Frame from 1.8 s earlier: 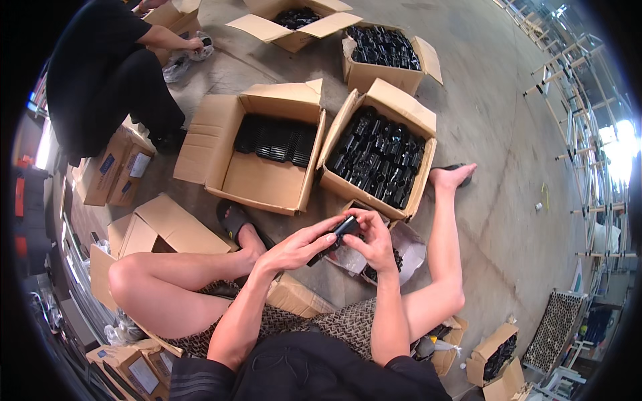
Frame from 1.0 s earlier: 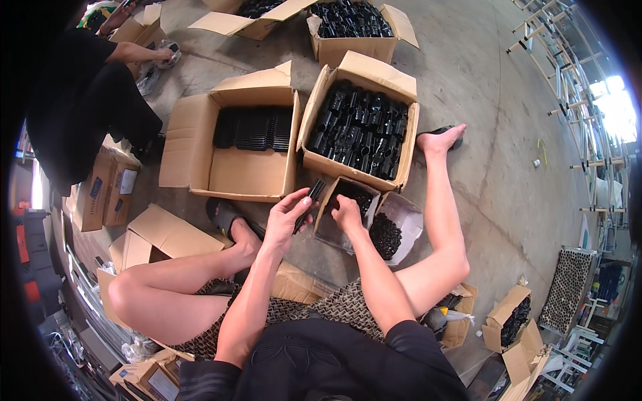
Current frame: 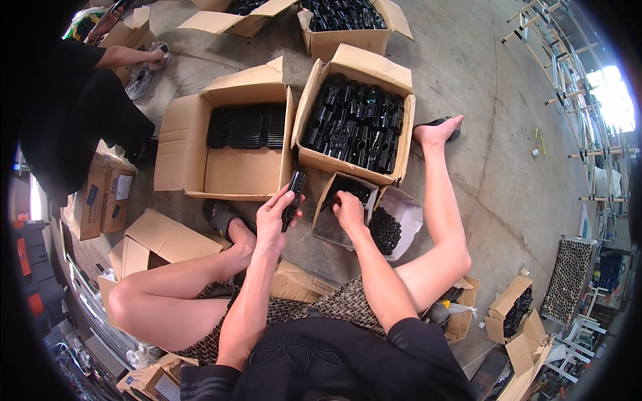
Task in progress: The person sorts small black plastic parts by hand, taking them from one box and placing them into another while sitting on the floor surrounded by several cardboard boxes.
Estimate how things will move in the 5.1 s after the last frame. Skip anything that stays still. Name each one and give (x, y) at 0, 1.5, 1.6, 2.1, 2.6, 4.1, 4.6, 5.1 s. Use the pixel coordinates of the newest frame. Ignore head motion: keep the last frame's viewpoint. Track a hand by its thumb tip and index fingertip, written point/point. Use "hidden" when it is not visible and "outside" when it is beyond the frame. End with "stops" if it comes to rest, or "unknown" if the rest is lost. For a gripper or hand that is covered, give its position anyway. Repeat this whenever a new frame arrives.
black metal pipe clamp: (293, 196) (303, 198) (302, 198) (303, 199) (304, 197) (303, 196) (301, 197) (293, 211)
left hand: (291, 194)/(292, 184) (301, 199)/(300, 190) (300, 199)/(300, 190) (300, 199)/(300, 190) (302, 199)/(299, 189) (300, 200)/(297, 189) (298, 201)/(295, 191) (304, 217)/(300, 202)
right hand: (337, 206)/(337, 200) (316, 203)/(311, 194) (316, 202)/(311, 192) (318, 202)/(316, 191) (315, 202)/(316, 195) (310, 201)/(314, 202) (309, 203)/(312, 202) (308, 221)/(301, 201)

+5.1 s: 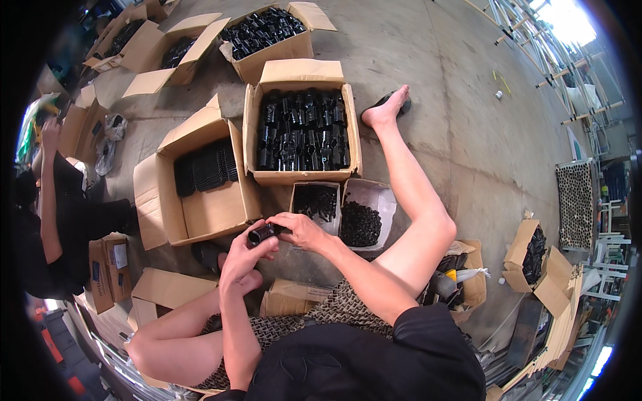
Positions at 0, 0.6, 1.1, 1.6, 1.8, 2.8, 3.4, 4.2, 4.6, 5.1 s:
black metal pipe clamp: (264, 233) (255, 218) (272, 219) (272, 221) (275, 219) (274, 216) (278, 229) (269, 221) (268, 220) (268, 216)
left hand: (272, 236)/(267, 223) (260, 226)/(250, 213) (270, 232)/(263, 214) (275, 236)/(269, 216) (277, 234)/(270, 213) (272, 225)/(266, 210) (272, 221)/(273, 218) (265, 217)/(264, 213) stops
right hand: (282, 237)/(269, 221) (322, 206)/(325, 204) (315, 203)/(311, 202) (283, 222)/(283, 216) (283, 219)/(282, 204) (289, 207)/(278, 191) (358, 196)/(358, 194) (325, 193)/(322, 186) (281, 215)/(281, 210) (279, 215)/(278, 208)

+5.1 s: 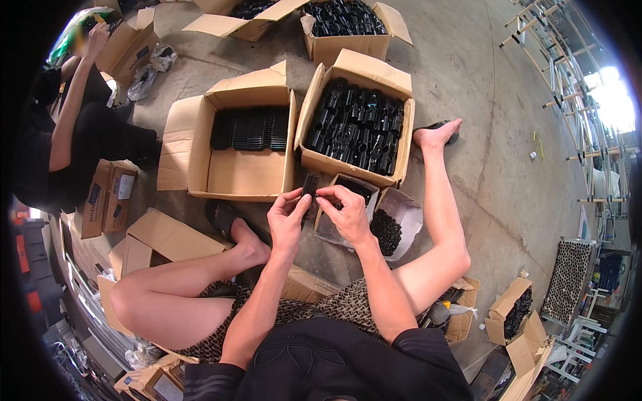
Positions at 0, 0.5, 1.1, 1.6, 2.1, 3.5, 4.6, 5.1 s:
black metal pipe clamp: (308, 196) (309, 196) (310, 192) (312, 194) (344, 198) hidden hidden hidden
black metal pipe clamp: hidden hidden hidden hidden hidden (256, 157) (303, 202) (308, 216)
left hand: (306, 197)/(303, 188) (309, 197)/(305, 190) (309, 199)/(305, 191) (312, 198)/(307, 191) (294, 168)/(292, 158) (252, 162)/(248, 159) (303, 211)/(300, 201) (311, 221)/(306, 212)
right hand: (320, 199)/(321, 192) (318, 197)/(321, 199) (320, 200)/(325, 198) (322, 194)/(324, 199) (349, 184)/(338, 191) (358, 186)/(356, 184) (316, 198)/(308, 198) (341, 203)/(342, 202)

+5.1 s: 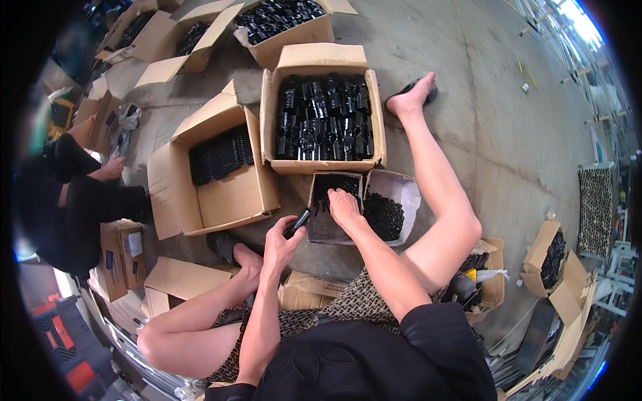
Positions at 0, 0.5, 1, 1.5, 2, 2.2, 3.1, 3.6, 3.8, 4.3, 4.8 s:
black metal pipe clamp: (298, 224) (302, 220) (299, 219) (297, 216) (292, 208) (293, 207) (301, 222) (310, 218) (310, 213) (317, 193) (313, 190)
left hand: (301, 228)/(295, 220) (303, 230)/(294, 216) (303, 228)/(293, 213) (301, 228)/(291, 210) (288, 218)/(278, 199) (289, 219)/(281, 200) (295, 214)/(306, 217) (303, 209)/(313, 210) (303, 206)/(313, 206) (309, 196)/(317, 194) (306, 195)/(313, 192)
right hand: (332, 199)/(333, 198) (339, 205)/(339, 204) (307, 211)/(307, 204) (312, 206)/(301, 192) (311, 201)/(300, 190) (306, 203)/(297, 193) (380, 184)/(380, 179) (378, 180)/(380, 176) (380, 177)/(382, 172) (329, 184)/(328, 183) (315, 196)/(315, 191)

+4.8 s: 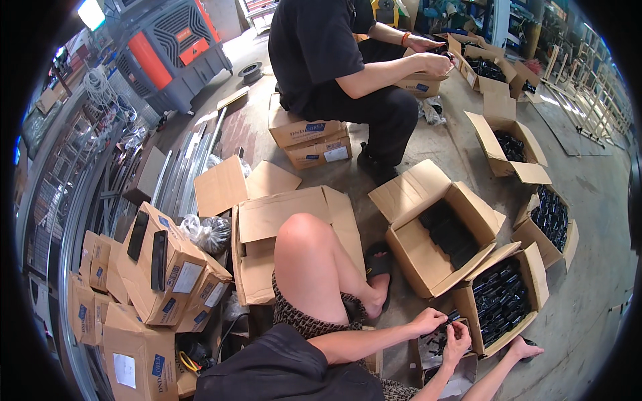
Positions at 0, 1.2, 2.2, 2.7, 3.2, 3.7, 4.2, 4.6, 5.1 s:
black metal pipe clamp: (449, 321) (446, 318) (436, 313) (434, 313) (434, 312) (431, 314) (442, 326) (442, 315) (429, 314)
left hand: (446, 318)/(445, 320) (445, 314)/(443, 318) (433, 312)/(433, 309) (431, 310)/(431, 307) (431, 310)/(430, 306) (428, 318)/(426, 310) (441, 331)/(457, 321) (435, 321)/(443, 308) (418, 321)/(431, 307)
right hand: (450, 327)/(453, 324) (448, 322)/(450, 322) (441, 321)/(441, 324) (436, 319)/(436, 324) (439, 319)/(438, 323) (440, 316)/(431, 319) (457, 321)/(446, 321) (429, 344)/(428, 343) (441, 331)/(445, 331)

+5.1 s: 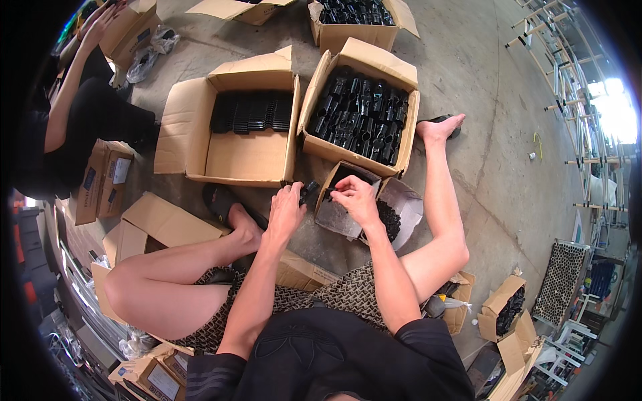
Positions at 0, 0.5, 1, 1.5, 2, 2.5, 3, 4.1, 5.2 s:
black metal pipe clamp: (306, 192) (307, 194) (314, 186) (310, 177) (310, 180) (302, 193) (305, 194) (316, 189) (314, 183)
left hand: (304, 207)/(300, 185) (310, 203)/(306, 183) (314, 188)/(310, 175) (307, 183)/(302, 172) (305, 184)/(304, 174) (301, 183)/(301, 182) (302, 186)/(302, 184) (315, 187)/(312, 180) (313, 186)/(309, 180)
right hand: (333, 193)/(338, 189) (318, 192)/(318, 183) (325, 181)/(309, 177) (317, 189)/(312, 173) (315, 189)/(310, 174) (373, 181)/(373, 176) (387, 192)/(386, 193) (331, 187)/(333, 181) (324, 185)/(328, 186)

